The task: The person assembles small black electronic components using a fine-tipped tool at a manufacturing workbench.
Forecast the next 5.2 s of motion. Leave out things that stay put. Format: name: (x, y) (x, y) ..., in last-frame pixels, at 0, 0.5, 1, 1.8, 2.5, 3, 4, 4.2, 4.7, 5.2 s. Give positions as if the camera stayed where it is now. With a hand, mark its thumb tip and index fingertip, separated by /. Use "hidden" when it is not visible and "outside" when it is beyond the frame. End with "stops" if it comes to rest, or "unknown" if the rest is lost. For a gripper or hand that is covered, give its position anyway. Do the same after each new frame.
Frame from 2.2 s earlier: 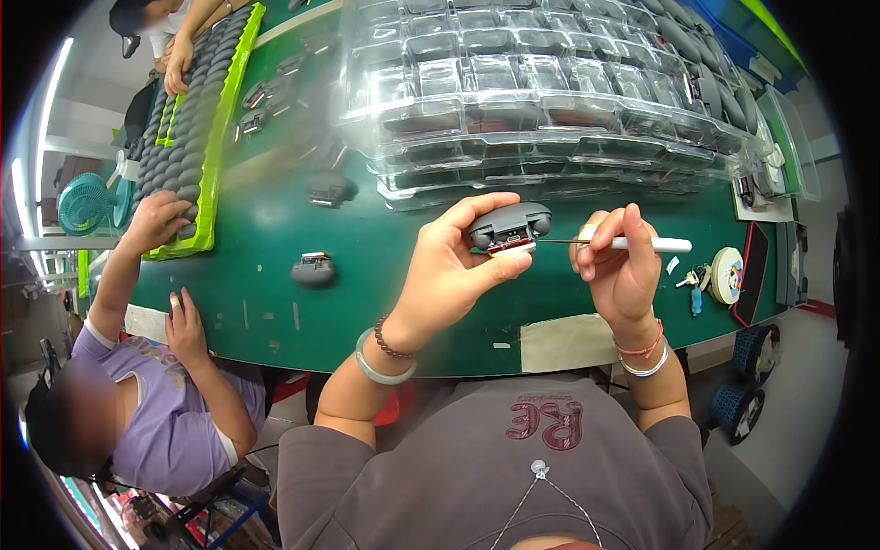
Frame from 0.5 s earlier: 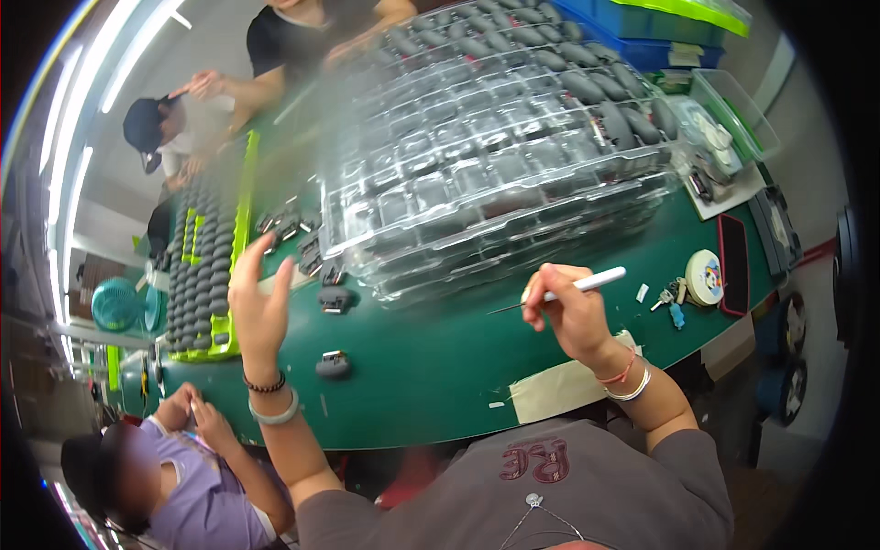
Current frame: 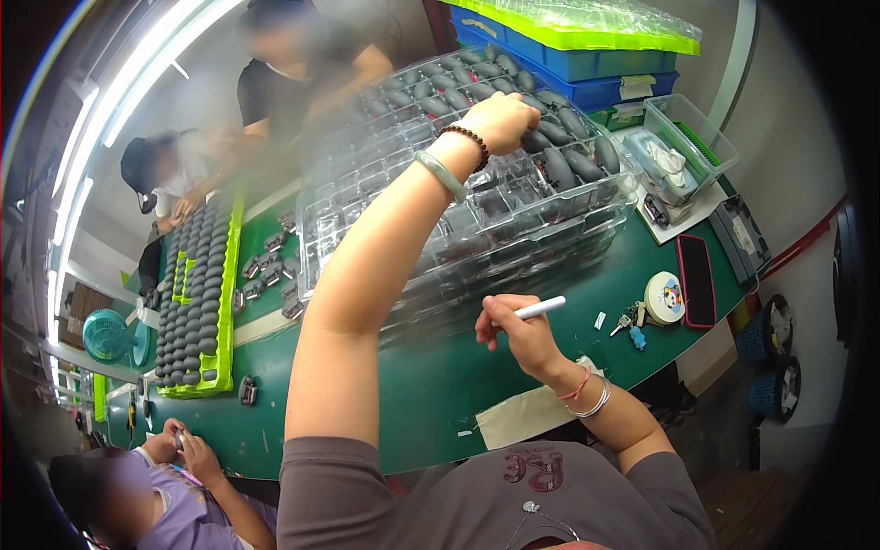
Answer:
white-handled fine-tipped tool: (525, 312) (537, 316) (523, 331) (516, 339) (521, 342) (524, 352) (515, 339) (524, 336) (536, 339) (541, 337)
dark gray earbud case assembly: (531, 137) (404, 292) (424, 349) (443, 363) (434, 360) (438, 364) (431, 358) (423, 356) (425, 356) (318, 372)
left hand: (515, 143)/(530, 124) (403, 311)/(406, 270) (442, 367)/(432, 323) (459, 382)/(452, 340) (452, 376)/(446, 340) (455, 382)/(448, 342) (449, 375)/(442, 337) (440, 369)/(436, 334) (446, 370)/(438, 336) (333, 383)/(326, 351)
right hand: (489, 299)/(482, 331) (515, 297)/(499, 332) (500, 312)/(497, 342) (499, 323)/(496, 356) (512, 319)/(503, 356) (509, 333)/(502, 367) (511, 313)/(502, 350) (525, 307)/(512, 347) (533, 314)/(517, 351) (534, 312)/(524, 349)

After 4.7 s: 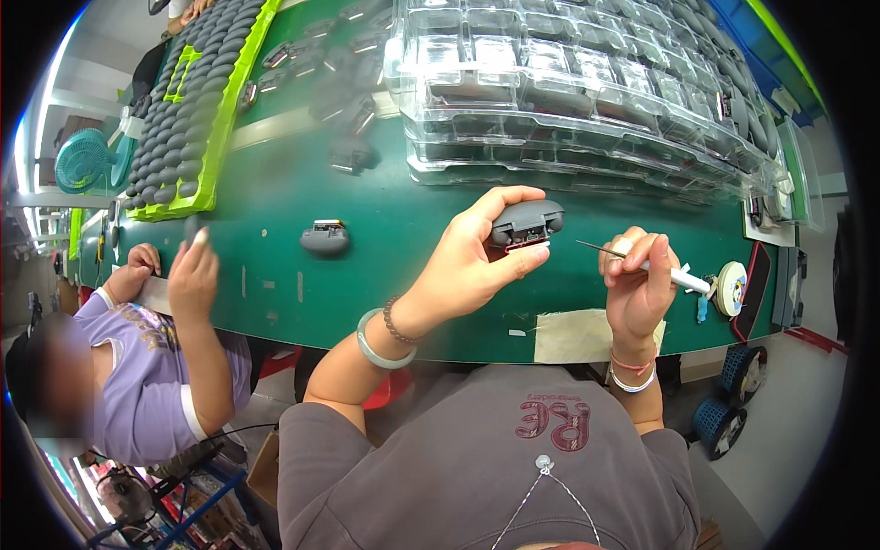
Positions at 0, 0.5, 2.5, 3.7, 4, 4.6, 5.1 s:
white-handled fine-tipped tool: (657, 267) (661, 266) (679, 275) (655, 277) (652, 269) (650, 269) (636, 254)
dark gray earbud case assembly: (527, 224) (361, 202) hidden hidden hidden hidden hidden
dark gray earbud case assembly: (738, 114) hidden (578, 220) (556, 241) stops
left hand: (547, 255)/(542, 203) (372, 223)/(371, 171) (573, 226)/(576, 172) (562, 275)/(567, 213) (562, 279)/(569, 219) stops
right hand: (667, 237)/(629, 268) (666, 235)/(635, 268) (685, 241)/(645, 270) (651, 239)/(612, 276) (652, 234)/(619, 274) (651, 232)/(623, 275) (630, 219)/(621, 263)

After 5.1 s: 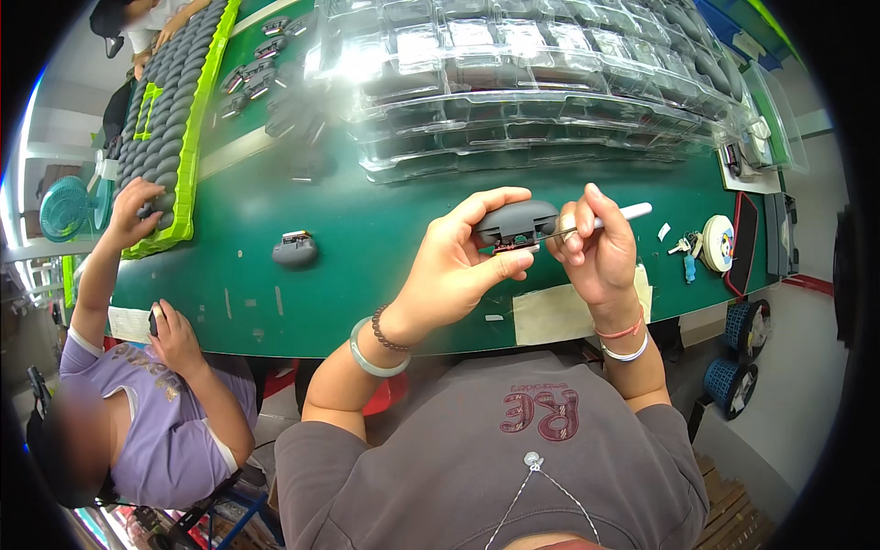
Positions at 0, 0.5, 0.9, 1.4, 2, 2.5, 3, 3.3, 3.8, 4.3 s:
white-handled fine-tipped tool: (605, 221) (633, 244) (636, 243) (642, 224) (619, 222) (637, 224) (641, 227) (637, 219) (658, 238) (639, 235)
dark gray earbud case assembly: (516, 224) (508, 220) (514, 229) (518, 235) (512, 232) (224, 222) (230, 213) (236, 205) stops
dark gray earbud case assembly: hidden hidden hidden hidden hidden hidden (740, 80) (707, 73) (584, 147) (508, 211)
left hand: (532, 258)/(527, 198) (525, 252)/(518, 194) (530, 260)/(526, 201) (534, 270)/(532, 211) (529, 265)/(525, 208) (238, 221)/(217, 214) (643, 29)/(668, 8) (685, 59)/(705, 64) (566, 152)/(566, 116) (530, 246)/(526, 179)
right hand: (595, 187)/(591, 233) (639, 205)/(600, 245) (622, 207)/(586, 251) (631, 187)/(598, 239) (615, 187)/(589, 239) (632, 192)/(601, 236) (620, 192)/(592, 235) (613, 183)/(587, 226) (645, 203)/(611, 245) (637, 197)/(599, 241)

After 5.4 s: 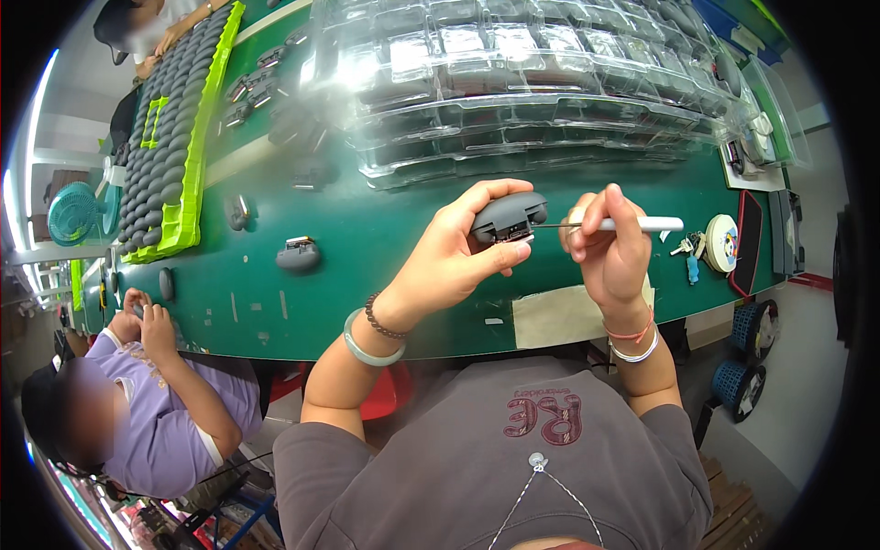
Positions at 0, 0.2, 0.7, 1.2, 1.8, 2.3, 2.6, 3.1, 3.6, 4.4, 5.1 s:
white-handled fine-tipped tool: (623, 224) (626, 227) (614, 216) (632, 238) (636, 223) (638, 206) (632, 217) (637, 215) (636, 218) (651, 226) (623, 230)
dark gray earbud case assembly: (509, 219) (510, 221) (515, 224) (518, 225) (253, 152) hidden hidden hidden hidden hidden hidden
dark gray earbud case assembly: hidden hidden hidden hidden hidden hidden hidden outside outside (464, 204) (495, 214)
left hand: (531, 253)/(531, 192) (534, 252)/(531, 195) (534, 252)/(537, 197) (538, 254)/(538, 200) (276, 156)/(277, 137) (272, 26)/(265, 29) outside outside outside (475, 217)/(475, 178) (518, 245)/(514, 183)
right hand: (611, 184)/(592, 232) (621, 187)/(592, 236) (607, 179)/(597, 226) (633, 197)/(598, 243) (642, 185)/(618, 231) (629, 172)/(610, 208) (618, 186)/(598, 227) (621, 180)/(600, 222) (622, 182)/(599, 222) (644, 182)/(613, 235) (604, 190)/(576, 240)

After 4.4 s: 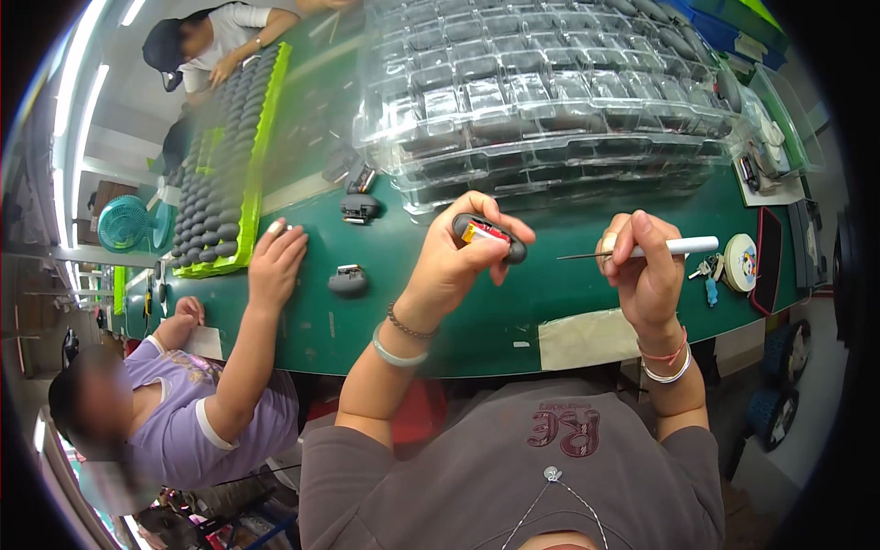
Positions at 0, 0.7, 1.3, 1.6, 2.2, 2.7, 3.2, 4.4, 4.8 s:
white-handled fine-tipped tool: (652, 249) (627, 254) (603, 240) (635, 259) (623, 242) (626, 243) (625, 247) (641, 244) (639, 224)
dark gray earbud case assembly: (490, 238) (517, 246) (520, 247) (520, 250) (531, 267) (520, 250) (525, 253) (291, 152) hidden
left hand: (498, 248)/(500, 216) (538, 273)/(533, 219) (538, 280)/(531, 220) (535, 281)/(532, 226) (542, 300)/(548, 244) (539, 279)/(535, 226) (542, 281)/(537, 227) (302, 142)/(306, 148) (332, 72)/(323, 65)
right hand: (643, 209)/(619, 260) (607, 220)/(588, 267) (599, 206)/(590, 250) (623, 225)/(598, 269) (605, 212)/(595, 270) (618, 204)/(603, 259) (608, 215)/(588, 266) (641, 207)/(619, 251) (631, 192)/(611, 230)

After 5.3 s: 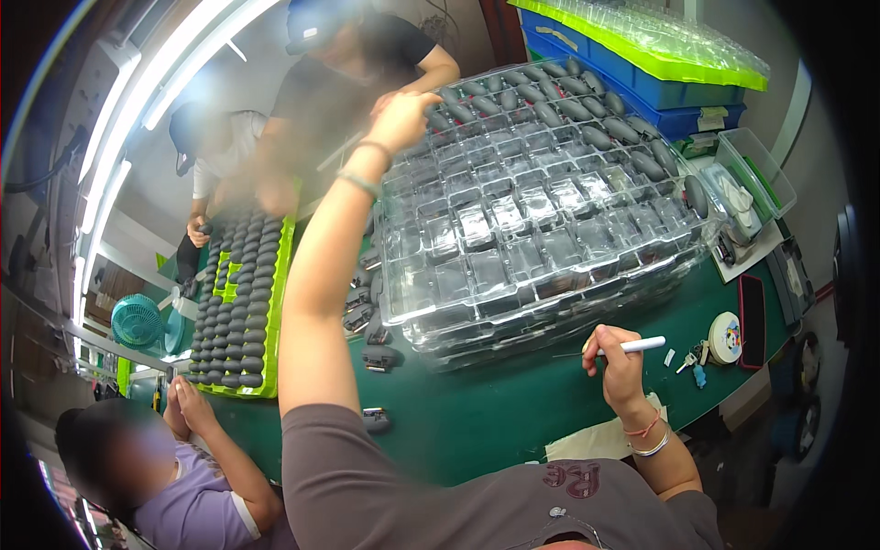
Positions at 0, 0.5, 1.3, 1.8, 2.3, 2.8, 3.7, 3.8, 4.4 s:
white-handled fine-tipped tool: (622, 348) (631, 350) (627, 372) (622, 380) (612, 368) (598, 361) (619, 367) (616, 367) (617, 354)
dark gray earbud case assembly: hidden (419, 118) (523, 378) (527, 382) (532, 384) (523, 378) (543, 402) (543, 403) (525, 382)
left hand: (422, 121)/(434, 104) (418, 117)/(421, 117) (536, 398)/(528, 351) (540, 406)/(536, 360) (543, 409)/(538, 361) (537, 401)/(529, 355) (551, 429)/(553, 381) (551, 429)/(554, 382) (538, 402)/(533, 362)
right hand: (602, 325)/(591, 357) (611, 328)/(597, 363) (622, 349)/(599, 386) (605, 361)/(587, 393) (603, 341)/(593, 384) (595, 334)/(587, 371) (604, 346)/(600, 392) (603, 344)/(600, 391) (612, 323)/(609, 365)

